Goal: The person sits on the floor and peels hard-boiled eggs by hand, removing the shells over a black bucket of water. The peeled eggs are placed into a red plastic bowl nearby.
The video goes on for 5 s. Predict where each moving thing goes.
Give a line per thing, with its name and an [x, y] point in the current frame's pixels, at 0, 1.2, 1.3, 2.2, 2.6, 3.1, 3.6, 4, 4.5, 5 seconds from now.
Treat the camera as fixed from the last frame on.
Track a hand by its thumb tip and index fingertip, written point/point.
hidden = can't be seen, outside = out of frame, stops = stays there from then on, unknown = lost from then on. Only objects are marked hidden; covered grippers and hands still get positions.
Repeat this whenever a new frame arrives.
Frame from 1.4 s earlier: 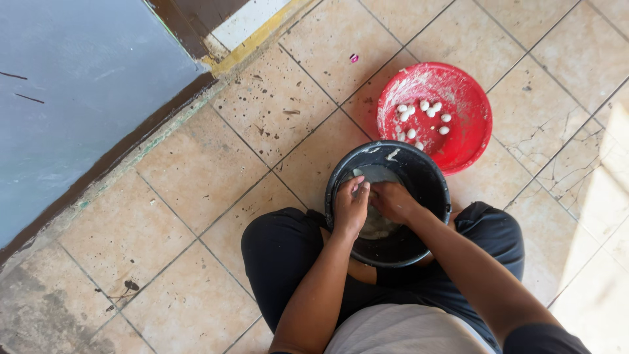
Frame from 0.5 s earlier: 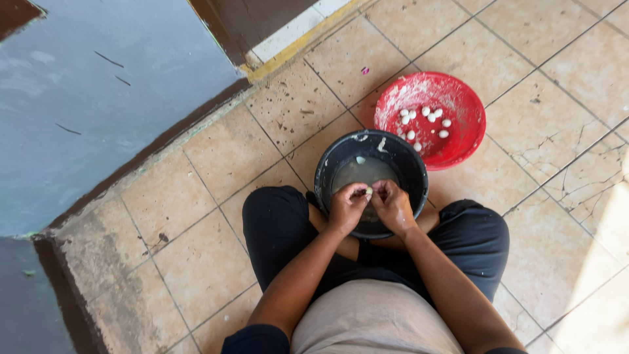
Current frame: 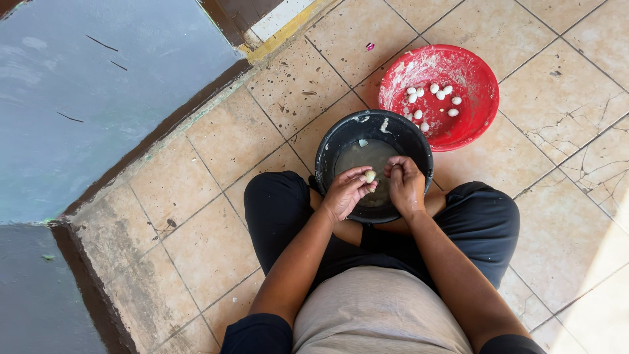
right hand: [396, 165]/[391, 161] [382, 176]/[382, 173] [394, 167]/[393, 166] [380, 176]/[382, 172] [394, 168]/[388, 163] [377, 178]/[380, 174] [389, 170]/[386, 167] [380, 176]/[379, 171] [389, 172]/[388, 171] [382, 179]/[381, 174]

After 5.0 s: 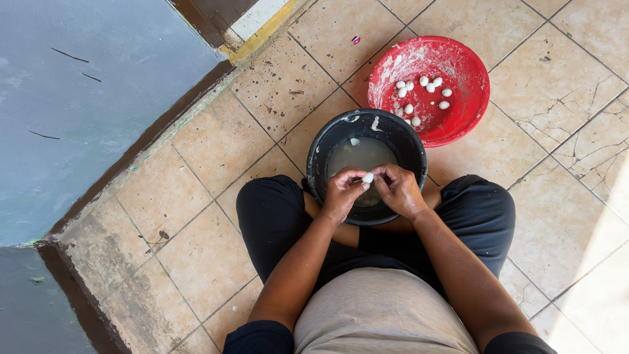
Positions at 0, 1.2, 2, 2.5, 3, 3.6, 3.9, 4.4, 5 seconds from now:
small quail egg: [368, 178] [370, 180] [352, 175] [353, 179] [361, 177] [363, 177] [367, 177] [360, 174] [413, 140]
left hand: [367, 185]/[366, 175] [367, 180]/[374, 174] [352, 171]/[366, 163] [358, 177]/[369, 166] [354, 174]/[364, 169] [364, 183]/[368, 167] [366, 184]/[370, 168] [357, 176]/[363, 162] [346, 162]/[350, 157]
right hand: [375, 178]/[374, 173] [379, 176]/[377, 174] [357, 177]/[356, 170] [351, 178]/[350, 171] [370, 176]/[369, 174] [370, 175]/[367, 172] [376, 169]/[371, 173] [374, 169]/[372, 167] [384, 198]/[382, 197]

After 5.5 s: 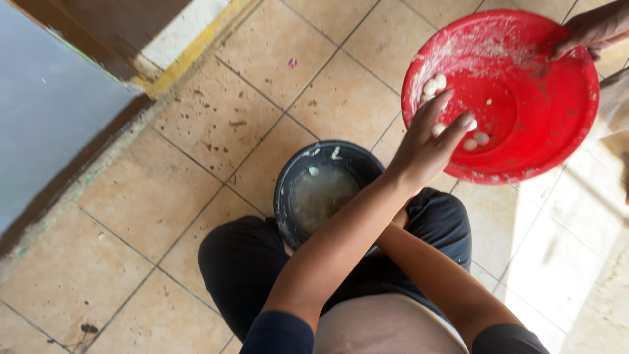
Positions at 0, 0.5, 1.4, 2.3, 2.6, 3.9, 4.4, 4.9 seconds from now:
small quail egg: hidden hidden [367, 188] [351, 209] [359, 212] [364, 219] [362, 213] [358, 204]
left hand: [464, 122]/[449, 96] [334, 188]/[329, 177] [349, 191]/[347, 174] [360, 213]/[355, 202] [355, 227]/[349, 210] [359, 223]/[360, 210] [358, 214]/[358, 206] [360, 210]/[361, 198]
right hand: [350, 230]/[347, 221] [358, 227]/[350, 217] [363, 197]/[359, 192] [358, 204]/[353, 203] [358, 213]/[364, 203] [365, 219]/[361, 214] [365, 212]/[359, 203] [367, 206]/[363, 202]

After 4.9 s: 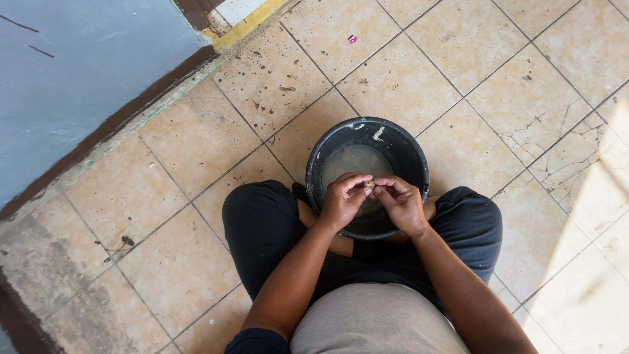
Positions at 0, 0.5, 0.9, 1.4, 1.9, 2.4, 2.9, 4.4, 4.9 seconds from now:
right hand: [378, 188]/[374, 184] [379, 185]/[382, 181] [381, 183]/[383, 181] [383, 181]/[381, 174] [373, 186]/[374, 178] [380, 179]/[378, 174] [376, 185]/[375, 178] [377, 186]/[376, 179] [389, 183]/[389, 180]

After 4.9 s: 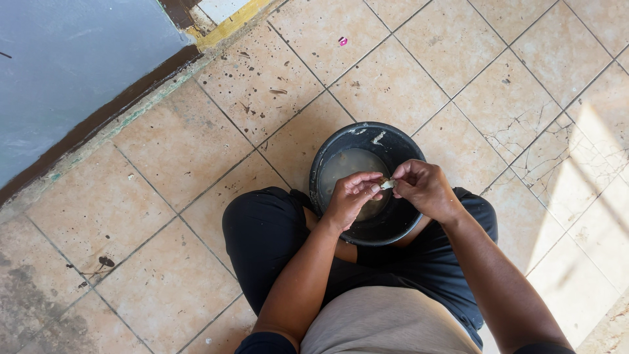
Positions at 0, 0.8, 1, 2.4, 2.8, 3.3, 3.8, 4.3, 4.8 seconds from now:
small quail egg: [381, 183] [379, 187] [379, 187] [383, 190] [377, 182] [380, 192] [378, 188] [368, 180] [413, 168]
left hand: [377, 187]/[383, 176] [375, 184]/[380, 176] [376, 185]/[379, 180] [377, 189]/[382, 182] [370, 183]/[377, 172] [376, 189]/[379, 184] [379, 192]/[380, 181] [363, 176]/[370, 171] [361, 182]/[358, 171]
right hand: [393, 182]/[394, 179] [389, 184]/[388, 178] [386, 184]/[382, 178] [396, 182]/[396, 177] [400, 181]/[397, 174] [387, 190]/[387, 184] [388, 187]/[389, 184] [406, 173]/[403, 169] [412, 170]/[413, 161]

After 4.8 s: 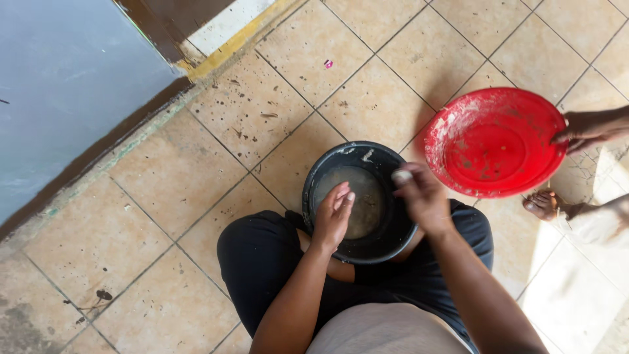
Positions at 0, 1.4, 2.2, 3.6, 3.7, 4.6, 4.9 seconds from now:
small quail egg: [401, 177] [377, 95] [486, 147] [446, 147] stops
left hand: [351, 194]/[348, 183] [353, 171]/[349, 158] [320, 175]/[312, 174] [359, 186]/[357, 176] [363, 186]/[361, 174] [363, 188]/[368, 179] [362, 188]/[368, 180]
right hand: [400, 179]/[401, 171] [386, 132]/[385, 114] [475, 148]/[485, 143] [370, 180]/[366, 176] [369, 181]/[364, 178] [376, 184]/[376, 182] [396, 176]/[391, 169]

